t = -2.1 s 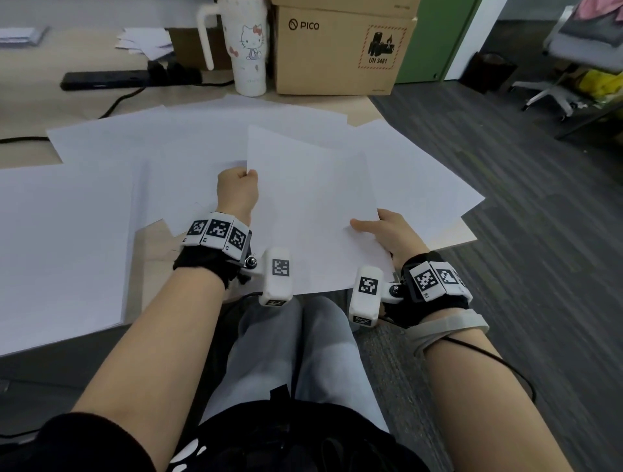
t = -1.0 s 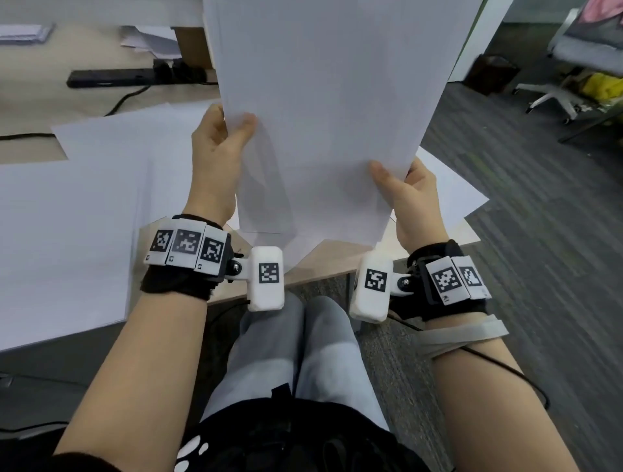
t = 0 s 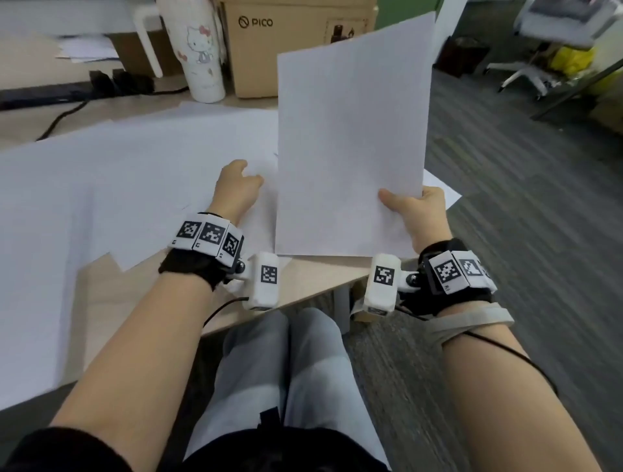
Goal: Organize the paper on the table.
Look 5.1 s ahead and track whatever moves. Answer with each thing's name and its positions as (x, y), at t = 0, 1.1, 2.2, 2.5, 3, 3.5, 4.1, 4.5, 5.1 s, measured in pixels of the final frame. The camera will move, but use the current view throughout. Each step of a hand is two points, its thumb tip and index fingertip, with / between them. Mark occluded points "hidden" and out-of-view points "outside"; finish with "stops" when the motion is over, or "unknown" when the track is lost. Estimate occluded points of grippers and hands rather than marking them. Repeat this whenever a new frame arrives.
stack of white paper: (350, 151) (347, 173) (269, 207) (272, 209) (270, 213) (273, 216) (273, 217) (267, 215) (196, 117)
white paper sheet: (438, 190) (420, 158) (79, 216) (81, 206) (44, 202) hidden (214, 221) (241, 222) hidden
left hand: (258, 176)/(243, 161) (284, 148)/(278, 156) (160, 195)/(166, 199) (169, 216)/(168, 223) (156, 216)/(162, 213) (24, 112)/(36, 107) (200, 204)/(207, 205) (218, 206)/(195, 195) (123, 167)/(115, 149)
right hand: (378, 195)/(383, 192) (374, 199)/(379, 200) (304, 230)/(311, 225) (307, 229)/(315, 223) (305, 231)/(314, 224) (305, 234)/(313, 227) (324, 206)/(322, 228) (317, 224)/(315, 226) (283, 185)/(275, 173)

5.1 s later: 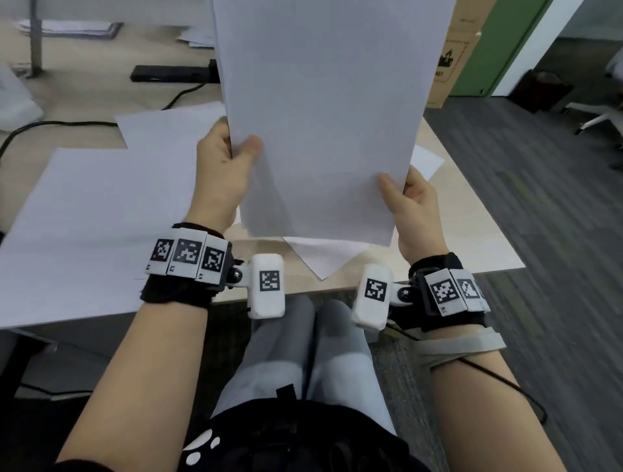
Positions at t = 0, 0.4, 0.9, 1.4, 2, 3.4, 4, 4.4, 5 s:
stack of white paper: (326, 107) (332, 101) (160, 78) (128, 129) (114, 125) (283, 209) (288, 166) (323, 97) (331, 97)
white paper sheet: (170, 136) (170, 136) (199, 162) (225, 187) (205, 120) (293, 191) (286, 162) hidden hidden
left hand: (257, 139)/(259, 123) (281, 183)/(278, 168) (155, 130)/(142, 124) (138, 174)/(128, 169) (133, 176)/(121, 175) (250, 220)/(249, 217) (242, 194)/(246, 172) (257, 165)/(258, 136) (268, 158)/(268, 137)
right hand: (380, 179)/(375, 167) (345, 196)/(351, 186) (305, 147)/(295, 153) (263, 180)/(276, 166) (260, 153)/(259, 168) (377, 206)/(371, 223) (348, 211)/(366, 190) (365, 181)/(368, 166) (362, 176)/(369, 159)

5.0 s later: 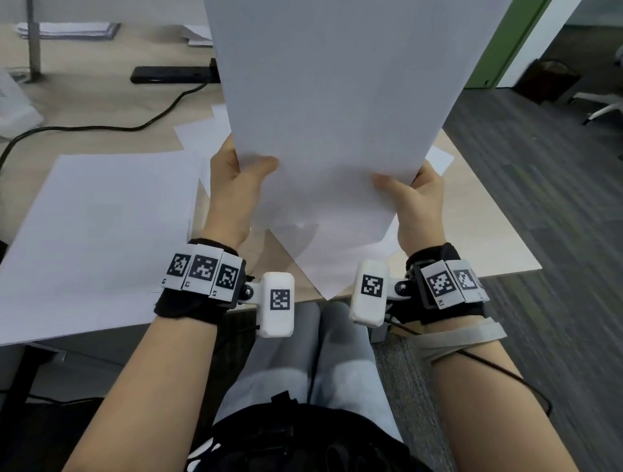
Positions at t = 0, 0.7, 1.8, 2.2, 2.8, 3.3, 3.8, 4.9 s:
stack of white paper: (341, 97) (383, 141) (370, 190) (364, 164) (328, 144) (328, 145) (331, 149) (361, 212)
white paper sheet: (331, 263) (331, 263) (305, 178) (287, 142) (272, 109) (270, 112) (267, 108) (257, 90)
left hand: (276, 163)/(276, 141) (269, 202)/(244, 187) (308, 190)/(285, 189) (268, 171)/(268, 163) (255, 137)/(256, 142) (260, 135)/(245, 129) (262, 148)/(263, 145) (206, 115)/(214, 110)
right hand: (374, 179)/(380, 161) (403, 192)/(403, 189) (400, 219)/(404, 224) (394, 195)/(399, 194) (357, 165)/(362, 165) (357, 164)/(361, 170) (358, 169)/(362, 173) (373, 219)/(375, 215)

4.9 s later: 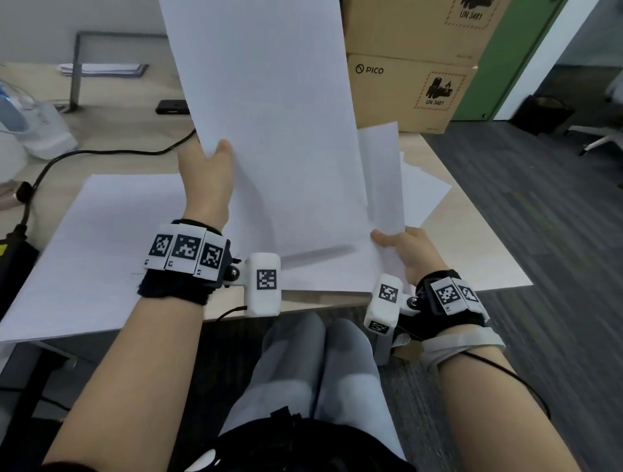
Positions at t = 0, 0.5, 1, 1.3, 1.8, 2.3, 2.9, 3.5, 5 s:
stack of white paper: (360, 229) (341, 151) (327, 135) (331, 141) (329, 143) (330, 145) (343, 202) (345, 203) (342, 218)
white paper sheet: (273, 122) (292, 121) hidden hidden hidden hidden hidden hidden hidden
white paper sheet: (228, 161) (228, 161) (228, 161) (228, 161) (228, 161) (228, 161) (228, 161) (277, 178) (297, 122)
left hand: (225, 141)/(232, 137) (253, 157)/(237, 138) (276, 162)/(249, 138) (277, 151)/(264, 148) (247, 153)/(258, 173) (245, 169)/(250, 172) (276, 215)/(229, 202) (288, 205)/(245, 194) (263, 114)/(264, 104)
right hand: (371, 235)/(373, 232) (375, 206)/(370, 211) (397, 172)/(381, 168) (370, 185)/(373, 175) (371, 185)/(375, 175) (358, 206)/(359, 204) (371, 221)/(372, 221) stops

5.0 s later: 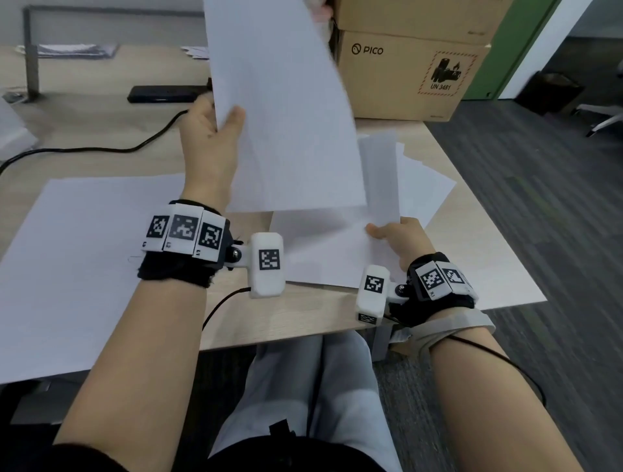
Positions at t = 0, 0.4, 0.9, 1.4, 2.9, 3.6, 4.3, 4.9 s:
stack of white paper: (336, 224) (333, 212) (339, 205) (370, 167) (345, 199) (338, 210) (338, 227) (359, 243)
white paper sheet: (282, 117) (322, 205) (344, 200) hidden hidden hidden hidden hidden
white paper sheet: (302, 127) (302, 127) (302, 127) (302, 127) (279, 149) (252, 152) (242, 108) (298, 163)
left hand: (239, 110)/(240, 98) (270, 202)/(275, 195) (295, 200)/(292, 196) (282, 167)/(253, 165) (290, 179)/(281, 173) (260, 201)/(256, 197) (172, 104)/(191, 107) (230, 147)/(238, 147)
right hand: (366, 230)/(372, 227) (376, 219)/(372, 231) (378, 224)/(375, 222) (408, 189)/(404, 186) (388, 211)/(386, 209) (387, 221)/(382, 219) (385, 239)/(383, 236) (383, 238)/(381, 235)

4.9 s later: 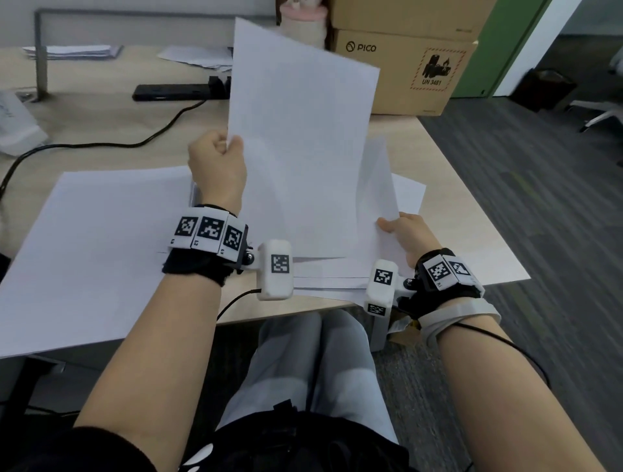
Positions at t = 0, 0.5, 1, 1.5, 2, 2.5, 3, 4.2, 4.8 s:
stack of white paper: (355, 229) (337, 207) (337, 146) (355, 140) (357, 136) (396, 205) (375, 219) (371, 219) (364, 206)
white paper sheet: (297, 151) (338, 201) hidden hidden hidden hidden hidden hidden hidden
white paper sheet: (407, 195) (407, 195) (407, 195) (407, 195) (407, 195) (407, 195) (299, 210) (301, 195) (292, 159)
left hand: (234, 138)/(241, 137) (282, 185)/(292, 187) (263, 166)/(268, 155) (277, 151)/(273, 141) (278, 160)/(283, 158) (287, 218)/(288, 226) (293, 228)/(282, 232) (302, 207)/(282, 208) (288, 200)/(295, 203)
right hand: (378, 223)/(376, 221) (373, 219)/(371, 220) (387, 188)/(385, 180) (388, 191)/(391, 179) (366, 218)/(374, 210) (416, 239)/(422, 236) (405, 248)/(410, 243) (401, 248)/(405, 245) (389, 237)/(396, 230)

